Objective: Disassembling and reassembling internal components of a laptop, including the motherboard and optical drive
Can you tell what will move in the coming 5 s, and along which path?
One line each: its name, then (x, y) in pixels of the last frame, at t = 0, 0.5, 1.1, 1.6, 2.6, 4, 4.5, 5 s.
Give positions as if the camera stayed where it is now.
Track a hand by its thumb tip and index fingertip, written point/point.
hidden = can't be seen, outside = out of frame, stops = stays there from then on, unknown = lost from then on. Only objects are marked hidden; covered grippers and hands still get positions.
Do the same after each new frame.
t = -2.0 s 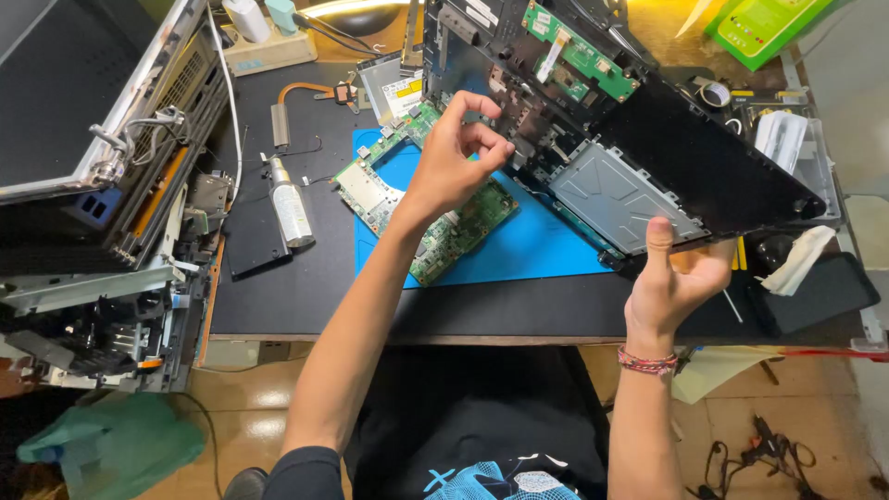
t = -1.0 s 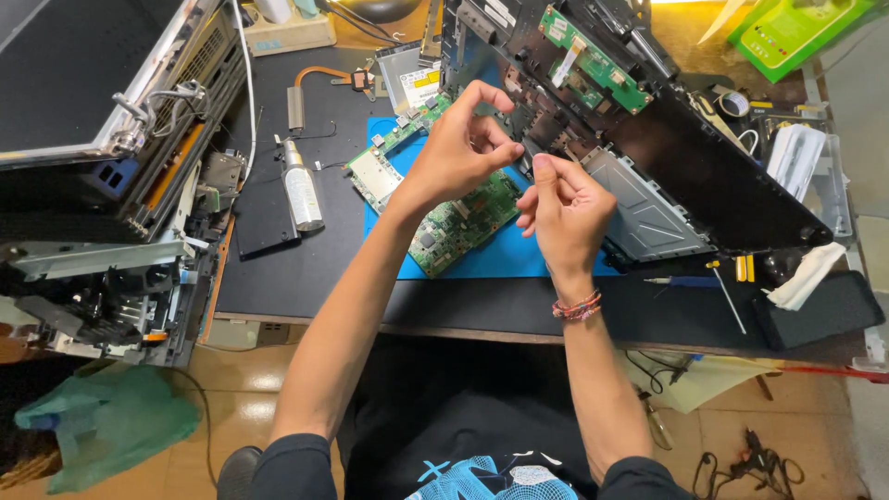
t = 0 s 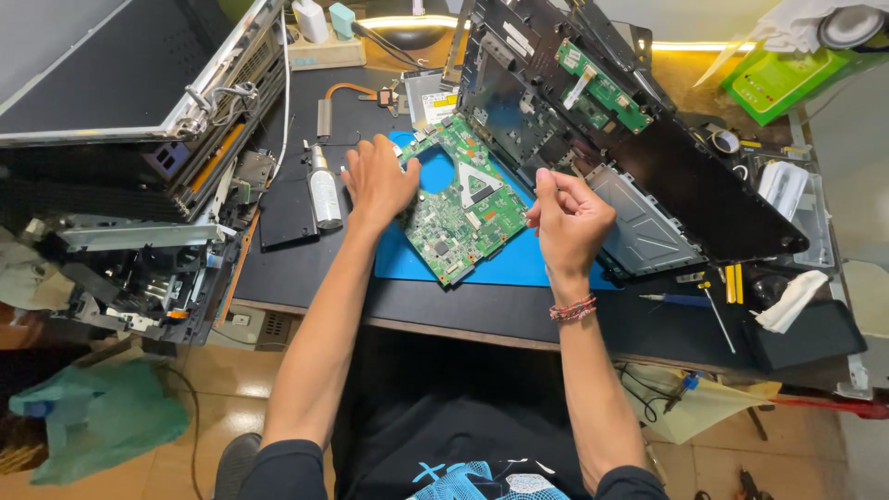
black laptop top case with keyboard: (622, 144) (621, 141) (594, 143) (590, 149) (583, 162) (587, 155) (585, 170) (552, 253)
green laptop motherboard: (453, 201) (441, 208) (406, 224) (382, 217) (439, 211) (435, 216) (433, 244) (416, 339)
left hand: (412, 164)/(389, 157) (404, 170)/(382, 169) (367, 181)/(341, 182) (328, 171)/(304, 178) (386, 200)/(375, 212) (407, 184)/(429, 116) (389, 209)/(395, 146) (373, 315)/(334, 230)
right hand: (541, 173)/(535, 176) (539, 175)/(535, 178) (525, 184)/(522, 187) (517, 187)/(513, 190) (510, 201)/(510, 201) (516, 202)/(514, 201) (527, 222)/(524, 225) (516, 304)/(517, 307)

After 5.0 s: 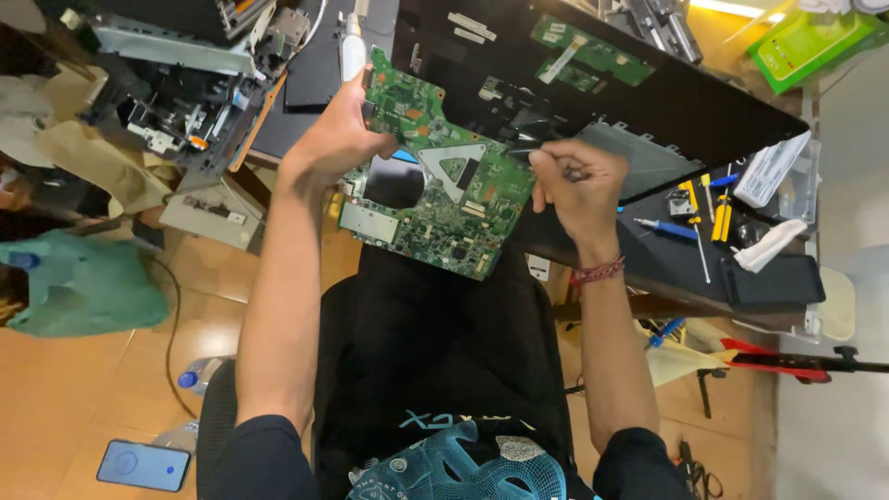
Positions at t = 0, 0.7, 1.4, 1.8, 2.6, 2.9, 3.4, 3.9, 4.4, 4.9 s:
black laptop top case with keyboard: (576, 104) (537, 116) (532, 115) (531, 122) (539, 137) (537, 145) (532, 153) (532, 153) (529, 155) (527, 165)
green laptop motherboard: (432, 181) (415, 189) (407, 207) (397, 213) (416, 207) (410, 208) (395, 204) (398, 211) (405, 210) (397, 217)
left hand: (397, 145)/(369, 68) (364, 176)/(358, 114) (365, 160)/(353, 133) (372, 132)/(359, 128) (345, 108)/(337, 125) (344, 105)/(331, 123) (335, 99)/(315, 118) (345, 107)/(328, 124) stops
right hand: (533, 153)/(531, 163) (491, 162)/(491, 170) (486, 179)/(484, 183) (480, 181)/(479, 192) (485, 189)/(487, 197) (483, 191)/(482, 196) (477, 196)/(481, 187) (475, 205)/(474, 205) (479, 200)/(476, 202) (481, 201)/(479, 204)

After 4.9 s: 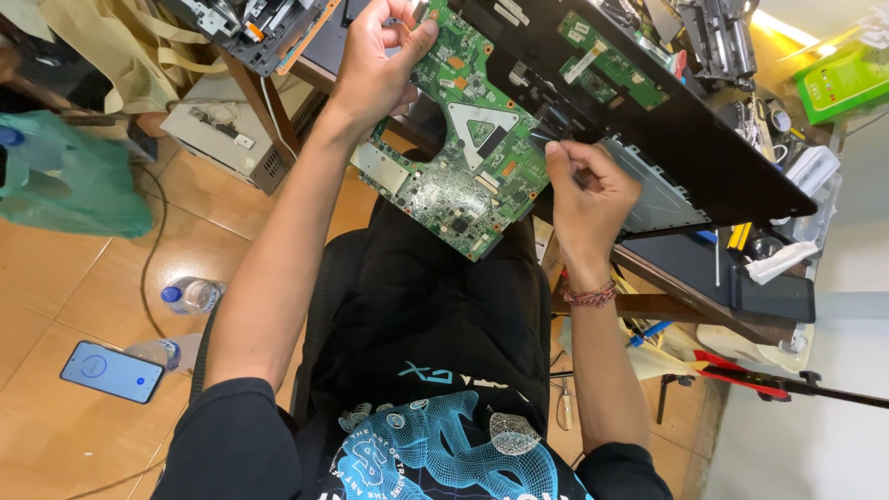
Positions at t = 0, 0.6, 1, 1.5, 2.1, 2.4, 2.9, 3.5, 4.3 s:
black laptop top case with keyboard: (611, 115) (617, 104) (621, 104) (608, 108) (601, 109) (597, 118) (597, 115) (597, 114) (586, 128)
green laptop motherboard: (460, 147) (463, 158) (463, 158) (450, 153) (449, 160) (446, 161) (450, 164) (447, 149) (468, 149)
left hand: (438, 20)/(414, 32) (448, 33)/(423, 46) (446, 33)/(426, 33) (320, 107)/outside (359, 91)/(370, 23) (361, 72)/(365, 40) (273, 116)/(346, 3) (338, 107)/(337, 47) (419, 104)/(389, 65)
right hand: (554, 145)/(550, 148) (551, 145)/(549, 147) (550, 146)/(547, 144) (540, 143)/(541, 141) (540, 150)/(539, 149) (535, 151)/(535, 152) (534, 148)/(535, 148) (537, 144)/(533, 145) (532, 160)/(529, 162)

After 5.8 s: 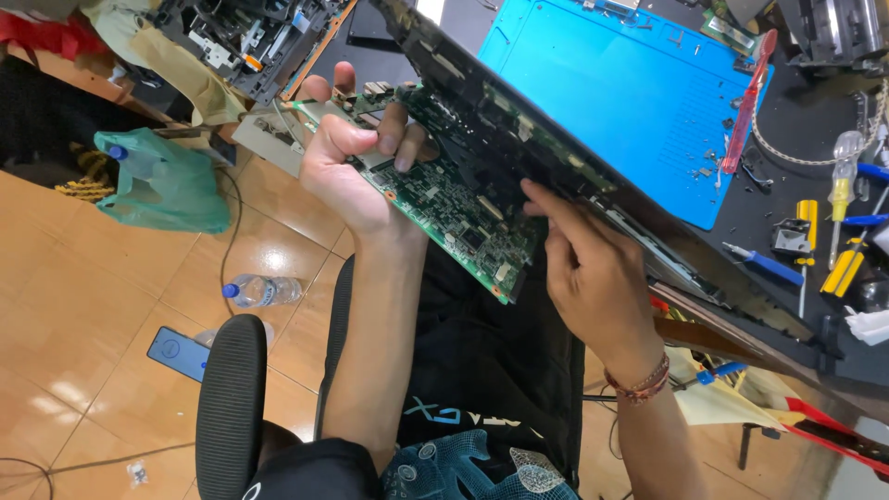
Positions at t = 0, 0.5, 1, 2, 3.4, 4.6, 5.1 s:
green laptop motherboard: (442, 192) (458, 180) (463, 170) (472, 173) (475, 162) stops
left hand: (369, 139)/(329, 101) (395, 120)/(375, 64) (397, 113)/(369, 71) (401, 128)/(392, 73) (413, 123)/(400, 66) (411, 124)/(400, 141) (409, 124)/(404, 63)
right hand: (559, 228)/(529, 182) (551, 245)/(520, 179) (550, 244)/(519, 180) (559, 245)/(531, 181) (563, 233)/(539, 175) (557, 241)/(537, 176) (563, 240)/(527, 184)

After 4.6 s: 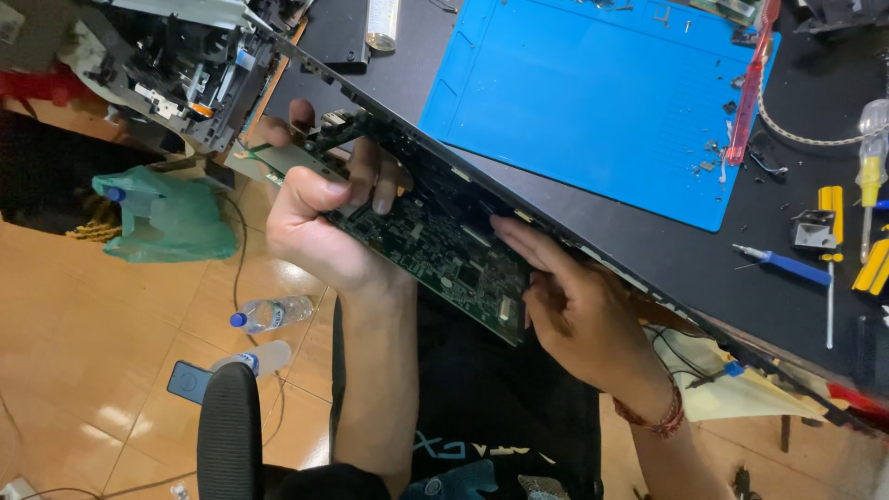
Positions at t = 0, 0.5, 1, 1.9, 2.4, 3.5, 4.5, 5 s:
black laptop top case with keyboard: (539, 218) (542, 217) (541, 217) (546, 208) (541, 220) (530, 229) (540, 198) (543, 224)
green laptop motherboard: (424, 225) (420, 224) (415, 222) (414, 229) (414, 233) (401, 238) (397, 236) (413, 241)
left hand: (335, 194)/(330, 208) (331, 195)/(311, 132) (331, 200)/(324, 200) (334, 209)/(274, 153) (334, 214)/(277, 162) (324, 215)/(264, 161) (311, 215)/(256, 169) (328, 219)/(275, 169)
right hand: (528, 287)/(497, 219) (537, 283)/(489, 227) (528, 271)/(493, 216) (530, 274)/(498, 219) (525, 277)/(492, 227) (520, 282)/(484, 226) (528, 282)/(475, 225) (523, 278)/(477, 231)

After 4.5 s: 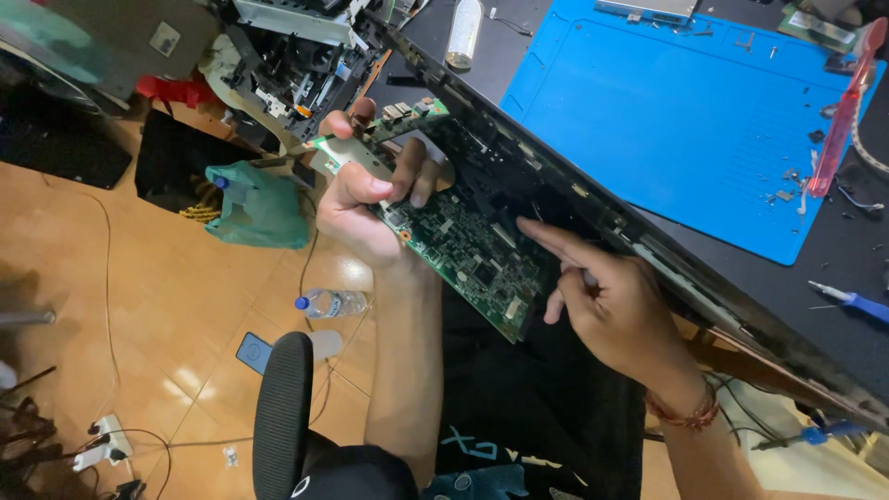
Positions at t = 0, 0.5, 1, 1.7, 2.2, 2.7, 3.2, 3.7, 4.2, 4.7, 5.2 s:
black laptop top case with keyboard: (590, 201) (591, 226) (584, 257) (598, 245) (599, 248) (589, 249) (592, 247) (590, 242) (591, 233) (590, 240) (588, 241)
green laptop motherboard: (453, 218) (466, 224) (472, 230) (473, 226) (473, 225) (470, 227) (470, 226) (476, 230) (475, 231) (470, 232) (467, 229)
left hand: (383, 191)/(346, 149) (397, 195)/(361, 149) (407, 202)/(384, 126) (399, 195)/(358, 144) (398, 196)/(362, 148) (394, 199)/(360, 146) (392, 200)/(360, 143) (402, 201)/(368, 142) (402, 204)/(366, 148) (402, 203)/(361, 149) (398, 202)/(359, 145)
right hand: (571, 280)/(526, 221) (567, 276)/(526, 227) (554, 288)/(546, 279) (572, 278)/(542, 223) (569, 273)/(544, 227) (569, 276)/(539, 258) (572, 273)/(539, 224) (563, 282)/(535, 225) (567, 275)/(534, 226) (562, 274)/(527, 233) (559, 278)/(532, 248)

